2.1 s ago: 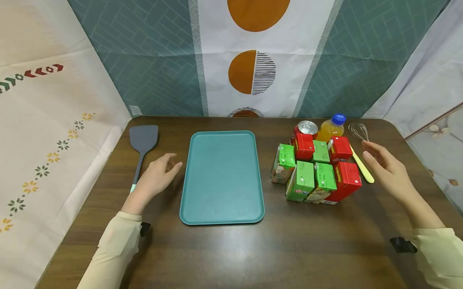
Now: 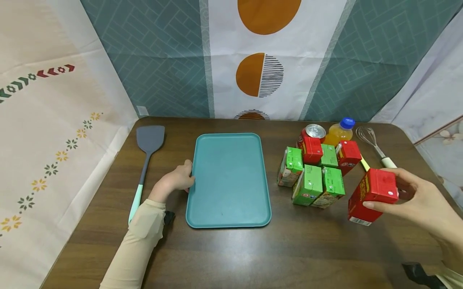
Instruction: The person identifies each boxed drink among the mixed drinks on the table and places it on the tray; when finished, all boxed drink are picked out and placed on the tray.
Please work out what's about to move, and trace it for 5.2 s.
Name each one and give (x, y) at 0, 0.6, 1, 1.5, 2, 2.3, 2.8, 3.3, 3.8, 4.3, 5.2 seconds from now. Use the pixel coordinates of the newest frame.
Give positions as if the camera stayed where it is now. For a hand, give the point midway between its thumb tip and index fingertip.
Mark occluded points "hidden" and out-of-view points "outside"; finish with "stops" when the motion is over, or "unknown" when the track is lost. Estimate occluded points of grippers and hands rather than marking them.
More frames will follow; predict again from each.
red drink carton: (373, 196) (308, 183) (244, 156) (211, 140) (201, 135) stops
red drink carton: (348, 157) (348, 157) (348, 157) (348, 157) (348, 157) (348, 157) (348, 157) (348, 157) (348, 157) (349, 154) (381, 155)
right hand: (371, 188) (306, 178) (239, 152) (206, 132) (196, 126) (197, 126) (208, 139) (282, 163) (354, 151) (347, 153) (389, 149)

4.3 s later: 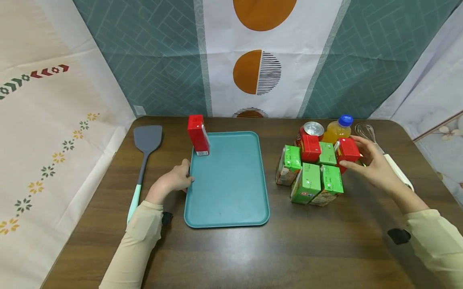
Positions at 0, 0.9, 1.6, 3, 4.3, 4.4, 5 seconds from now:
red drink carton: (347, 153) (378, 154) (309, 133) (222, 135) stops
right hand: (345, 151) (387, 147) (317, 126) (221, 124) (235, 132) (244, 138) (304, 174)

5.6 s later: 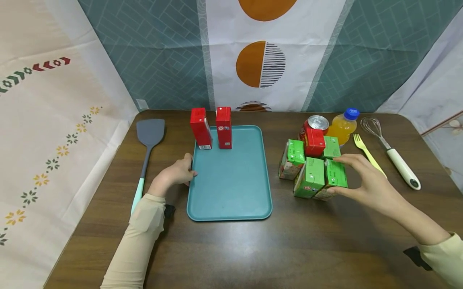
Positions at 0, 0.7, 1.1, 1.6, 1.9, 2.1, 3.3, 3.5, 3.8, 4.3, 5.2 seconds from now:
bright green carton with picture: (333, 178) (335, 180) (336, 184) (324, 201) (296, 186) (277, 166) (246, 132) stops
right hand: (332, 177) (328, 177) (332, 185) (323, 201) (297, 187) (277, 168) (241, 123) (242, 123) (243, 124) (255, 121) (343, 139)

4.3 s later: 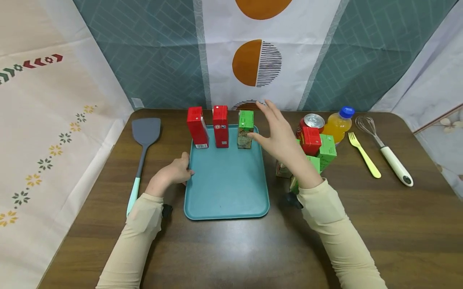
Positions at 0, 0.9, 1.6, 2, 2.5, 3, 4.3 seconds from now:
light green drink carton: (326, 150) (326, 150) (327, 151) (329, 151) (354, 151) (354, 154) (205, 157)
right hand: (252, 120) (338, 137) (325, 149) (328, 149) (361, 149) (364, 156) (202, 149)

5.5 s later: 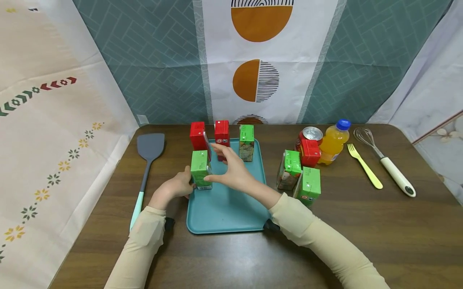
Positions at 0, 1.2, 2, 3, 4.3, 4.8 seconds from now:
light green drink carton: (308, 186) (308, 186) (307, 187) (303, 190) (228, 164) (224, 166)
right hand: (206, 161) (306, 178) (309, 184) (303, 187) (226, 158) (222, 159)

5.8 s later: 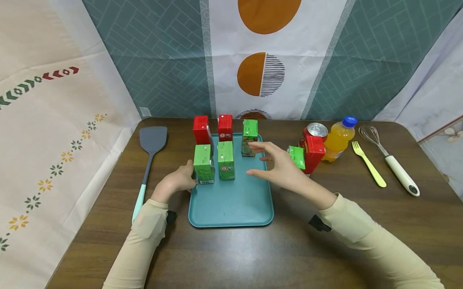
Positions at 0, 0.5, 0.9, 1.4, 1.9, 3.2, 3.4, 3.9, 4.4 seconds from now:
bright green carton with picture: (297, 158) (297, 158) (292, 167) (290, 168) (291, 168) (255, 161) stops
right hand: (246, 159) (276, 162) (286, 161) (286, 161) (286, 165) (250, 154) (246, 154) (246, 155) (263, 160)

